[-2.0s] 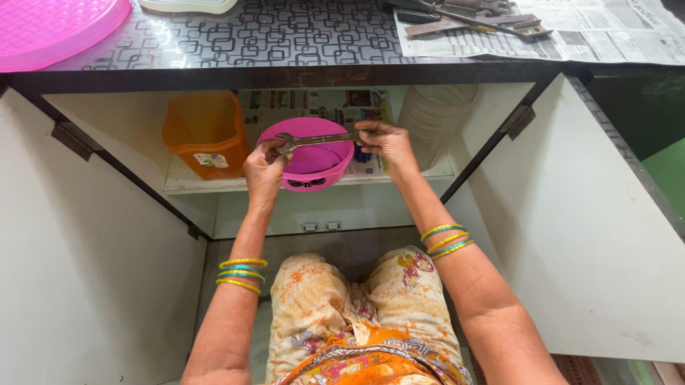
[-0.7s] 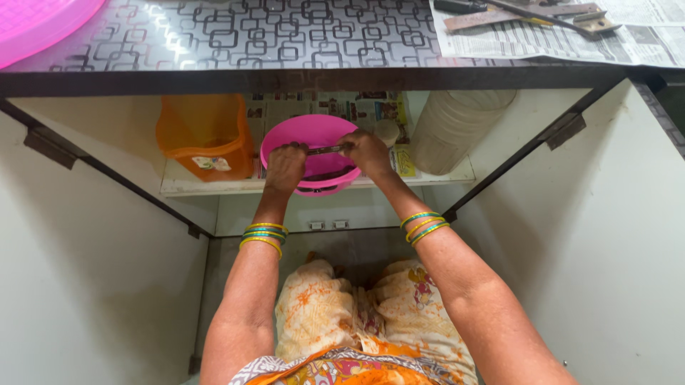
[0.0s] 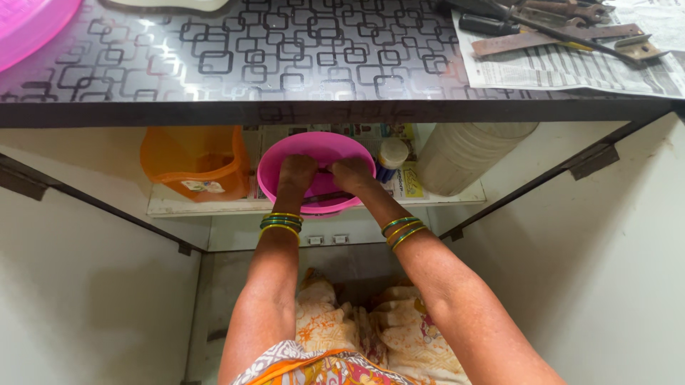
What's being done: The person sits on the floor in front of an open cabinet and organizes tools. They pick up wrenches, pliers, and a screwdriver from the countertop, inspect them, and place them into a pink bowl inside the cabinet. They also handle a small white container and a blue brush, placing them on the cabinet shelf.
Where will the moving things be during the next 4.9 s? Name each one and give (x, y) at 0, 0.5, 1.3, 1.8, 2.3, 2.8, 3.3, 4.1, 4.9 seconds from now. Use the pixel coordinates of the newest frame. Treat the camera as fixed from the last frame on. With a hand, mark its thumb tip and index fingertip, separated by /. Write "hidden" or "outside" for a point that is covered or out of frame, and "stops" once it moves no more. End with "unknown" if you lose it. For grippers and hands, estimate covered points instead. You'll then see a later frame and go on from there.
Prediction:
wide flat saw blade: (554, 37) (554, 37) (554, 37) (554, 37) (554, 37) (552, 39) (550, 39) outside outside
long black-handled screwdriver: (530, 25) (530, 25) (530, 25) (530, 25) (530, 25) (530, 25) (546, 19) hidden hidden
metal hinge: (638, 49) (638, 49) (638, 49) (638, 49) (638, 49) (638, 49) (638, 49) (638, 49) (551, 23)
left hand: (309, 167)/(308, 170) (306, 155)/(307, 150) (297, 179)/(321, 154) (357, 198)/(388, 162) (509, 121)/(518, 91) (507, 61)/(516, 32) (475, 49)/(491, 40) outside outside
right hand: (337, 175)/(328, 171) (321, 157)/(316, 146) (411, 170)/(360, 154) (511, 206)/(449, 167) (564, 126)/(546, 98) (575, 37)/(573, 21) (577, 43)/(577, 32) (567, 36)/(579, 14) (552, 47)/(552, 30)

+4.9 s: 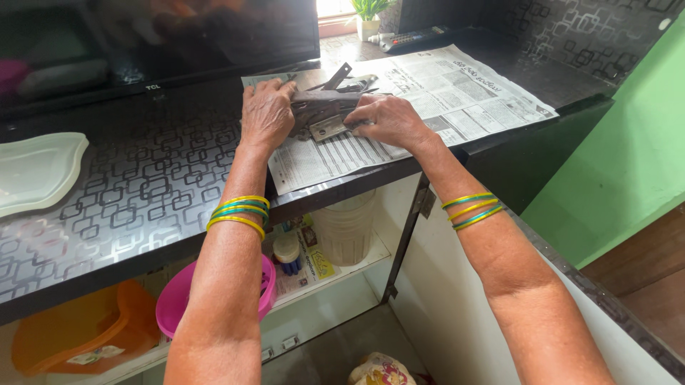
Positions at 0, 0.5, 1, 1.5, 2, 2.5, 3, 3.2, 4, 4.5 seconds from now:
short steel wrench: hidden hidden (340, 128) (335, 112) (299, 218) (239, 325) (225, 321) (222, 308) (225, 276) (228, 281)
wide flat saw blade: (322, 97) (324, 106) (308, 108) (317, 124) stops
metal hinge: (330, 127) (338, 150) stops
left hand: (282, 100)/(292, 81) (320, 130)/(323, 114) (321, 154)/(321, 141) (315, 134)/(305, 113) (267, 223)/(268, 212) (209, 334)/(204, 321) (200, 334)/(194, 318) (201, 322)/(197, 305) (213, 286)/(210, 270) (221, 282)/(221, 281)
right hand: (353, 134)/(348, 123) (358, 136)/(352, 127) (368, 126)/(359, 119) (359, 117)/(357, 106) (338, 209)/(330, 199) (284, 304)/(273, 291) (269, 299)/(258, 296) (257, 287)/(252, 283) (243, 272)/(243, 271) (241, 273)/(244, 272)

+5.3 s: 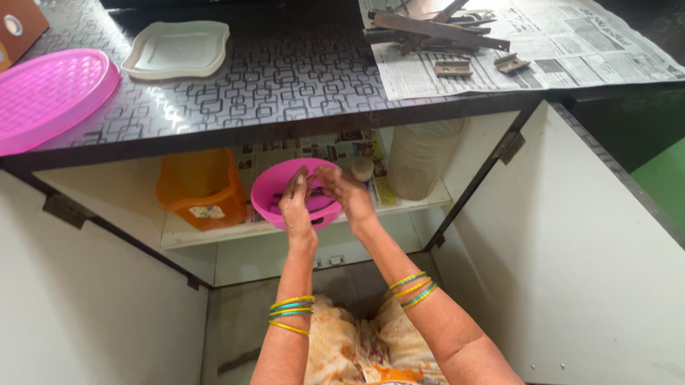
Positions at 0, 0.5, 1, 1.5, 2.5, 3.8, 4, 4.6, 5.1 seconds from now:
slim double-ended wrench: hidden hidden hidden hidden hidden hidden (459, 30) (476, 27) (460, 43)
wide flat saw blade: (439, 31) (439, 31) (439, 31) (439, 31) (433, 31) (429, 16) stops
long black-handled screwdriver: (412, 36) (412, 36) (412, 36) (412, 36) hidden (403, 58) (403, 59) (410, 43) (419, 37)
yellow-shaft screwdriver with black handle: hidden hidden hidden hidden (422, 27) (407, 37) (406, 37) (407, 47) (412, 45)
left hand: (301, 178)/(305, 168) (314, 193)/(336, 166) (375, 172)/(393, 145) (429, 122)/(432, 98) (398, 45)/(408, 25) (387, 44)/(396, 40) (385, 45)/(392, 42) (398, 52)/(406, 38) (408, 50)/(412, 29)
right hand: (338, 171)/(322, 169) (419, 177)/(378, 162) (482, 172)/(437, 147) (501, 118)/(465, 95) (465, 47)/(454, 25) (462, 54)/(458, 46) (472, 37)/(471, 29) (503, 27)/(505, 23) (487, 44)/(491, 39)

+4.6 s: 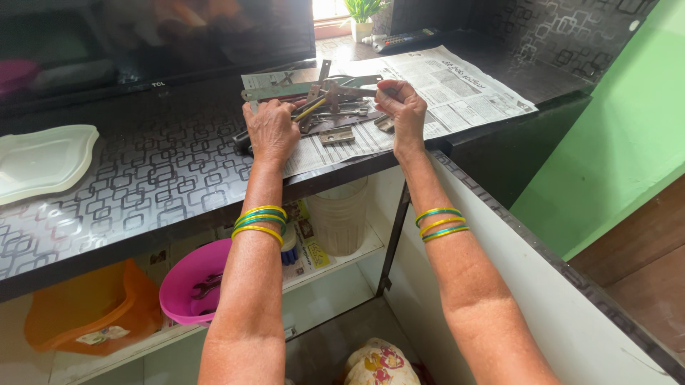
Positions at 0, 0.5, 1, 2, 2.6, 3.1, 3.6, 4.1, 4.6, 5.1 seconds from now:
slim double-ended wrench: (355, 93) (345, 111) (342, 136) (284, 277) (230, 354) (213, 348) (206, 324) (210, 292) (219, 277) (223, 278)
long black-handled screwdriver: (301, 111) (305, 107) (306, 115) (286, 126) stops
yellow-shaft screwdriver with black handle: (300, 115) (301, 115) (299, 132) (286, 150) stops
left hand: (292, 120)/(298, 107) (300, 119)/(299, 100) (296, 140)/(294, 122) (257, 249)/(251, 237) (207, 319)/(201, 307) (197, 324)/(189, 315) (199, 311)/(195, 301) (200, 289)/(201, 282) (211, 279)/(211, 280) (213, 283)/(215, 281)
right hand: (378, 92)/(380, 87) (367, 108)/(370, 104) (366, 126)/(368, 120) (328, 227)/(318, 210) (292, 293)/(276, 268) (271, 293)/(262, 273) (257, 283)/(251, 275) (251, 264)/(245, 260) (252, 264)/(249, 266) (253, 267)/(251, 267)

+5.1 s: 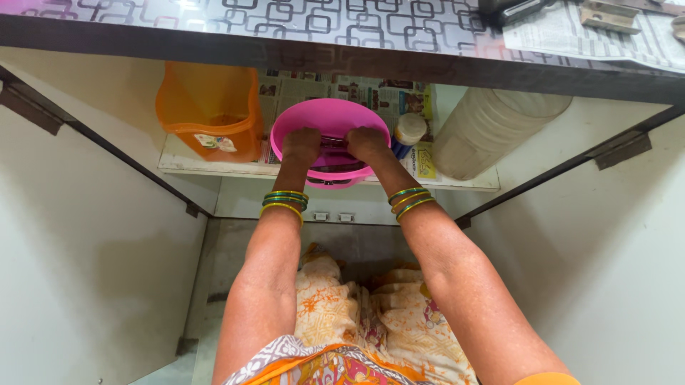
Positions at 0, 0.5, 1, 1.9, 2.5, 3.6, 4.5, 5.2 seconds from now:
slim double-ended wrench: (334, 141) (337, 158) stops
long black-handled screwdriver: outside outside outside outside outside outside (563, 29) (552, 24)
yellow-shaft screwdriver with black handle: (539, 7) (539, 7) (539, 7) (539, 7) (539, 7) outside (564, 37) (559, 34)
left hand: (312, 143)/(312, 143) (333, 132)/(337, 126) (336, 163)/(362, 149) (484, 148)/(529, 121) (600, 30)/outside outside (540, 44)/(554, 31) (540, 33)/(536, 24)
right hand: (352, 146)/(348, 145) (355, 130)/(346, 124) (441, 163)/(399, 143) (636, 195)/(589, 134) outside (582, 17)/(571, 9) (674, 9)/outside (606, 5)/outside

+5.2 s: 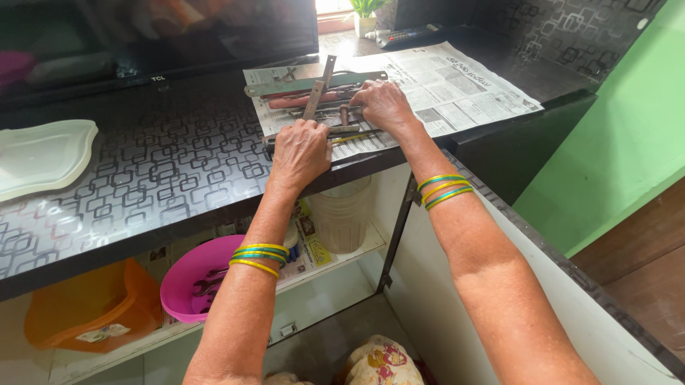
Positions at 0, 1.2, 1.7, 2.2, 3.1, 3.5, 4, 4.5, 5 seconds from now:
large shiny wrench: (338, 107) (337, 79) (349, 85) (328, 143) (261, 303) (245, 315) (237, 308) (231, 278) (235, 266)
left hand: (326, 142)/(320, 137) (340, 135)/(319, 121) (310, 111)/(292, 85) (279, 155)/(282, 144) (202, 334)/(201, 320) (191, 342)/(191, 330) (194, 330)/(187, 316) (203, 302)/(199, 285) (201, 286)/(203, 277)
right hand: (367, 104)/(351, 104) (351, 47)/(362, 52) (382, 64)/(383, 61) (372, 124)/(370, 121) (323, 272)/(311, 262) (303, 310)/(295, 280) (284, 298)/(279, 287) (266, 272)/(257, 263) (260, 257)/(255, 251)

